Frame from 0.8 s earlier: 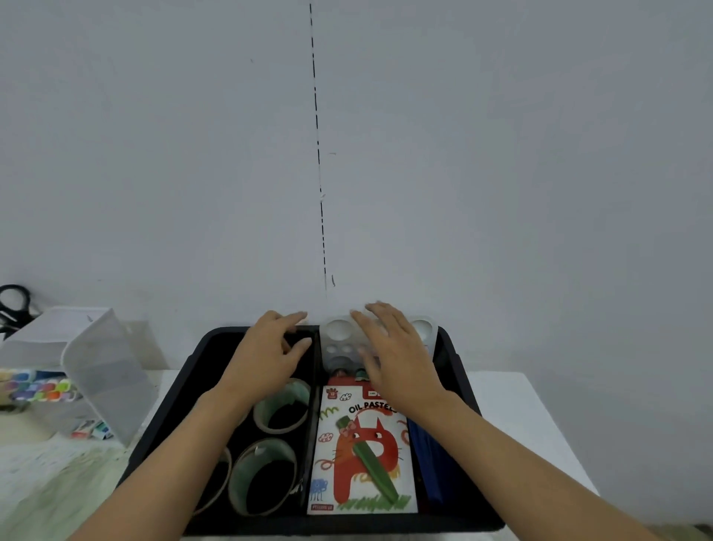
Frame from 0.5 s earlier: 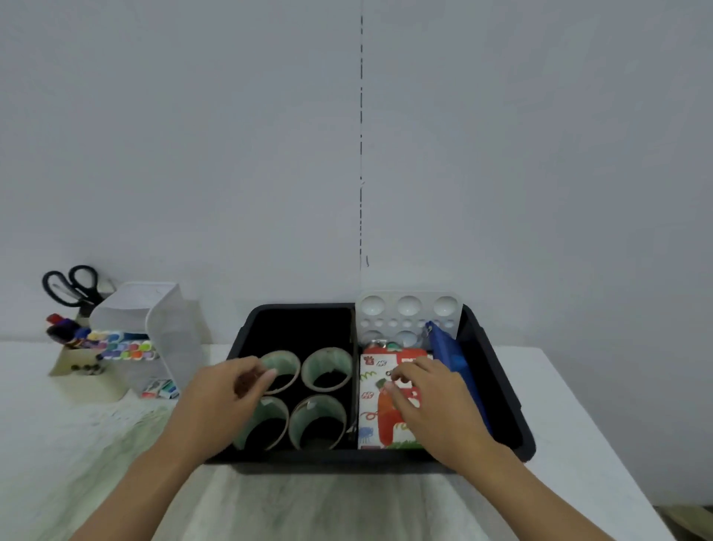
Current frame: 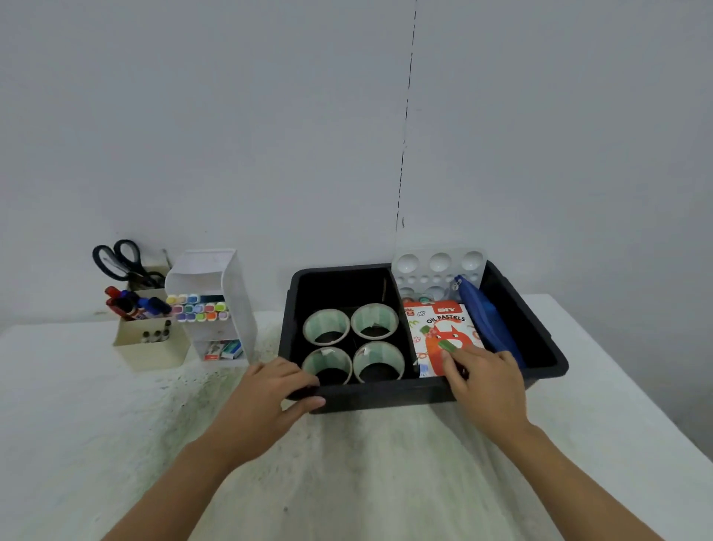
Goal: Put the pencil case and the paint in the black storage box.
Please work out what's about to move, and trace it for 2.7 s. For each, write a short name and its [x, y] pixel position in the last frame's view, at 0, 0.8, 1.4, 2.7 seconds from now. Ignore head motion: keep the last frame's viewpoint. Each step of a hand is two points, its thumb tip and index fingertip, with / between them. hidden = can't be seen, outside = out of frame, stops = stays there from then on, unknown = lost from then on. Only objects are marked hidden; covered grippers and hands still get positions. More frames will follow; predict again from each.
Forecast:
black storage box: [410, 338] [365, 338] stops
left hand: [321, 397]/[322, 389] [266, 400]/[269, 386] stops
right hand: [442, 354]/[448, 367] [384, 363]/[393, 371] [395, 362]/[404, 370] [399, 368]/[406, 362]

